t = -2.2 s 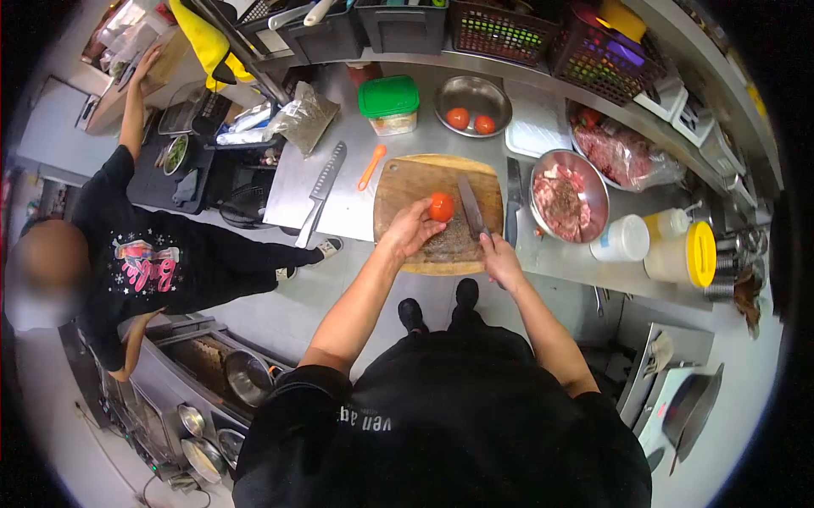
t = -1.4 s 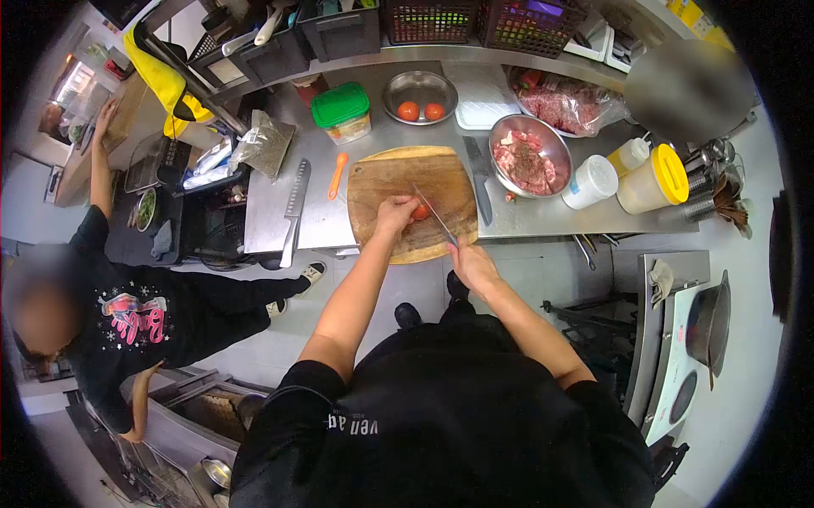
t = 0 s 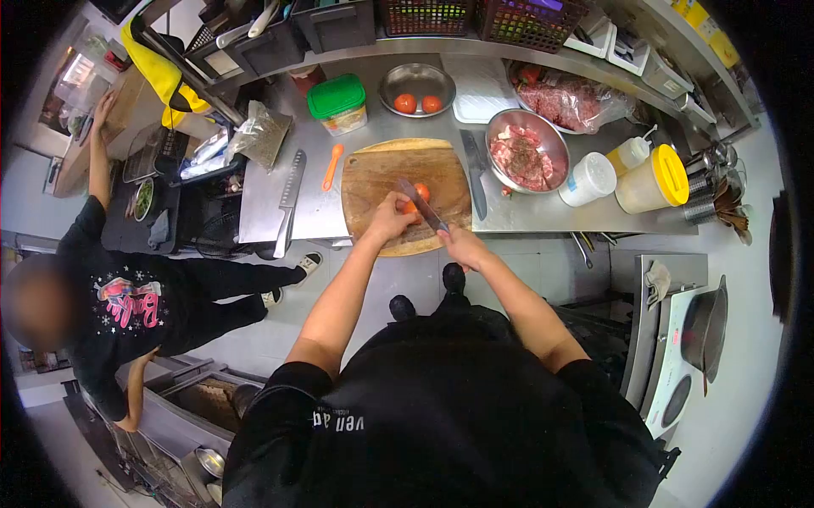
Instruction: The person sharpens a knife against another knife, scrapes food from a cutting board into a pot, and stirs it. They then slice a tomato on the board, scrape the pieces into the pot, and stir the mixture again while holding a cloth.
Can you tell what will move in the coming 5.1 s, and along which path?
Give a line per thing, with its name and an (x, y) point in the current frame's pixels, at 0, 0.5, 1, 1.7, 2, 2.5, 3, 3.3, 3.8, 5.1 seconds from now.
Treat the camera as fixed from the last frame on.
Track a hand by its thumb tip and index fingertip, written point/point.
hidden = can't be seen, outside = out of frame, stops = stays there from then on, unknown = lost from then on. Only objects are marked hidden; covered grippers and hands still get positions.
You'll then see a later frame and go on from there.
dark-handled chef's knife: (425, 210) (410, 190) (397, 215) (395, 204) (411, 195) (417, 193) (477, 177) (501, 189) (484, 180) (426, 194)
red tomato: (415, 198) (425, 189) (425, 189) (425, 189) (425, 189) (425, 189) (425, 189) (425, 189) (428, 185) (415, 194)
red tomato half: hidden (392, 194) (383, 192) (386, 190) (388, 188) (393, 186) (382, 183) (376, 180) stops
left hand: (415, 214)/(404, 198) (385, 195)/(384, 182) (380, 192)/(377, 183) (386, 193)/(379, 181) (380, 188)/(379, 179) (392, 184)/(395, 173) (393, 186)/(380, 169) (413, 179)/(408, 158) (432, 195)/(428, 175) (412, 197)/(413, 179)
right hand: (441, 227)/(449, 235) (432, 216)/(440, 223) (419, 243)/(430, 244) (415, 234)/(428, 237) (434, 219)/(431, 234) (444, 213)/(434, 234) (492, 200)/(488, 212) (514, 216)/(525, 218) (501, 211)/(509, 218) (441, 210)/(450, 215)

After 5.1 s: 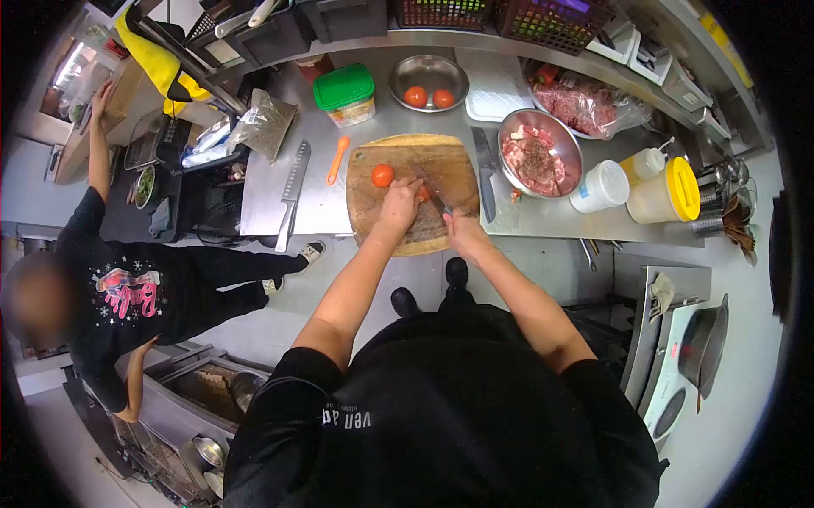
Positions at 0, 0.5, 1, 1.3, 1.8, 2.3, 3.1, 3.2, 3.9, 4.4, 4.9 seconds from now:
dark-handled chef's knife: (434, 194) (447, 211) (431, 197) (431, 197) (441, 212) (429, 214) (429, 213) (426, 211) (425, 216) (425, 217) (452, 174)
left hand: (420, 196)/(421, 178) (419, 196)/(416, 178) (418, 196)/(415, 178) (416, 196)/(414, 177) (406, 190)/(409, 183) (409, 193)/(409, 185) (405, 195)/(407, 191) (406, 195)/(408, 192) (403, 199)/(405, 193) (405, 196)/(407, 195) (421, 191)/(394, 180)
right hand: (449, 212)/(458, 216) (464, 227)/(473, 234) (444, 213)/(454, 222) (447, 216)/(457, 227) (451, 226)/(457, 225) (438, 228)/(451, 237) (444, 234)/(455, 243) (441, 231)/(452, 242) (439, 236)/(452, 245) (437, 235)/(449, 248) (462, 207)/(466, 208)

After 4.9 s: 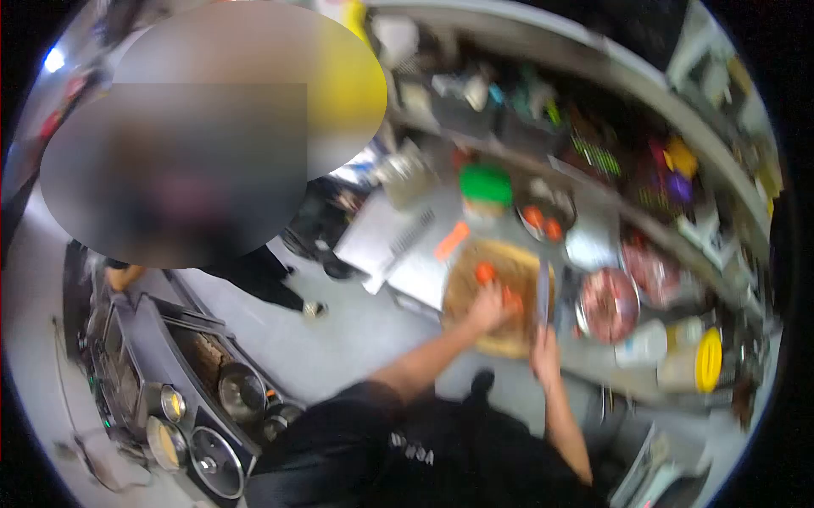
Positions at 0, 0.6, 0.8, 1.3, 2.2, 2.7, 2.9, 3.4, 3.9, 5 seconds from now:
dark-handled chef's knife: (543, 297) (537, 315) (533, 319) (524, 324) (518, 323) (514, 307) (524, 308) (514, 326) (512, 323) (516, 309)
left hand: (515, 301)/(496, 282) (518, 315)/(515, 287) (511, 305)/(518, 286) (511, 305)/(512, 296) (505, 305)/(505, 299) (505, 306)/(507, 298) (501, 309)/(505, 298) (502, 306)/(505, 295) (496, 307)/(501, 292) (491, 296)/(492, 295)
right hand: (540, 327)/(540, 329) (540, 340)/(541, 347) (536, 340)/(538, 347) (528, 344)/(530, 354) (517, 340)/(520, 349) (518, 326)/(521, 336) (530, 330)/(533, 333) (515, 343)/(519, 352) (518, 347)/(525, 343) (520, 331)/(524, 332)

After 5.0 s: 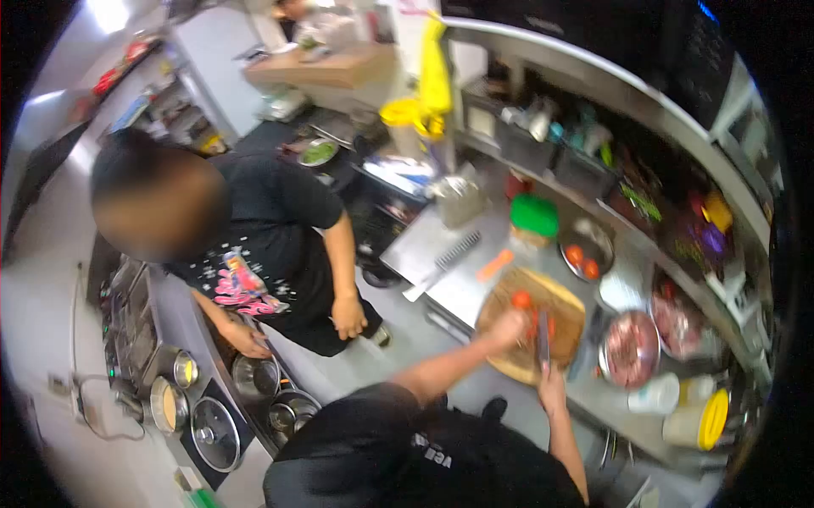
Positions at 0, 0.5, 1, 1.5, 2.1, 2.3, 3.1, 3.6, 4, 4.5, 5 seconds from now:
dark-handled chef's knife: (544, 339) (533, 346) (543, 343) (544, 339) (543, 345) (541, 331) (544, 345) (542, 345) (534, 325) (537, 344) (534, 324)
red tomato half: (520, 301) (523, 301) (530, 321) stops
left hand: (523, 322)/(524, 322) (519, 299)/(529, 286) (529, 327)/(538, 308) (530, 332)/(538, 315) (527, 330)/(536, 315) (527, 329)/(536, 314) (526, 328)/(532, 313) stops
right hand: (545, 360)/(548, 362) (541, 370)/(544, 377) (546, 364)/(547, 372) (545, 359)/(543, 371) (544, 366)/(546, 374) (542, 345)/(544, 356) (546, 365)/(547, 377) (546, 365)/(547, 378) (534, 343)/(534, 356) (541, 364)/(543, 375) (534, 341)/(534, 354)

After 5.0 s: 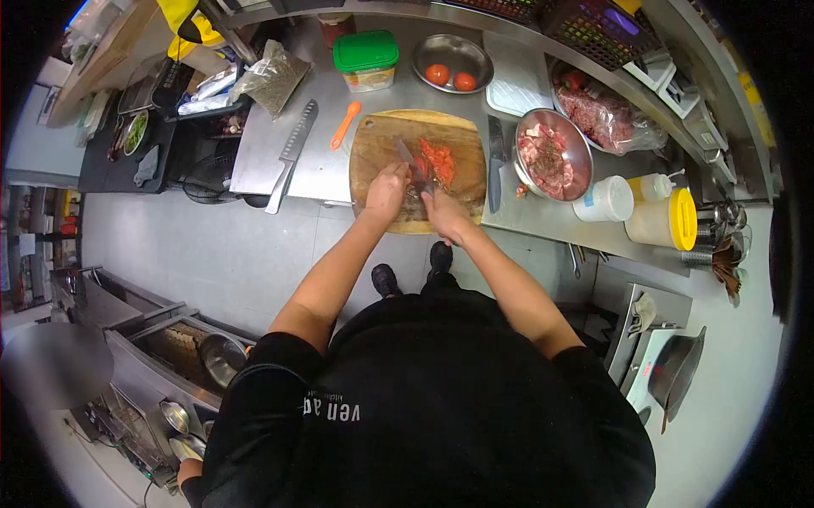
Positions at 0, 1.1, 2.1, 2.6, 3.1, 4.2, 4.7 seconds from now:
dark-handled chef's knife: (415, 169) (419, 181) (485, 135) (488, 141) (442, 202) (422, 180) (429, 197)
left hand: (407, 178)/(406, 163) (407, 175)/(405, 164) (423, 175)/(436, 162) (410, 178)/(421, 163) (420, 187)/(417, 159) (415, 188)/(412, 163) (408, 191)/(407, 166)
right hand: (425, 189)/(434, 202) (428, 203)/(440, 211) (485, 165)/(496, 155) (494, 161)/(498, 159) (459, 232)/(466, 235) (435, 208)/(443, 213) (445, 227)/(454, 232)

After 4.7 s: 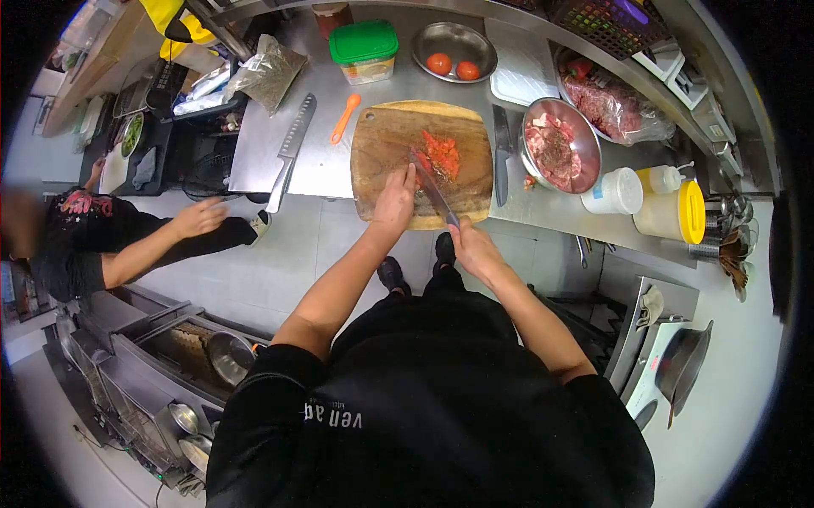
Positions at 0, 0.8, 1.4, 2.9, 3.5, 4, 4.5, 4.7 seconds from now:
dark-handled chef's knife: (434, 192) (427, 196) (440, 158) (557, 284) (720, 351) (706, 381) (705, 372) (727, 392)
wooden cutting board: (421, 164) (421, 164) (421, 164) (532, 200) (707, 322) (704, 340) (708, 341) (713, 330)
red tomato: (438, 157) (432, 160) (430, 165) (590, 212) (723, 339) (704, 380) stops
left hand: (413, 185)/(411, 160) (407, 184)/(404, 168) (401, 162)/(407, 147) (481, 235)/(481, 224) (720, 326)/(715, 319) (722, 337)/(716, 333) (726, 335)/(721, 333) (730, 327)/(726, 326)
right hand: (451, 223)/(461, 227) (441, 223)/(452, 226) (454, 192)/(466, 197) (571, 322)/(582, 298) (702, 379)/(707, 376) (698, 390)/(696, 392) (697, 386)/(693, 388) (716, 406)/(711, 408)

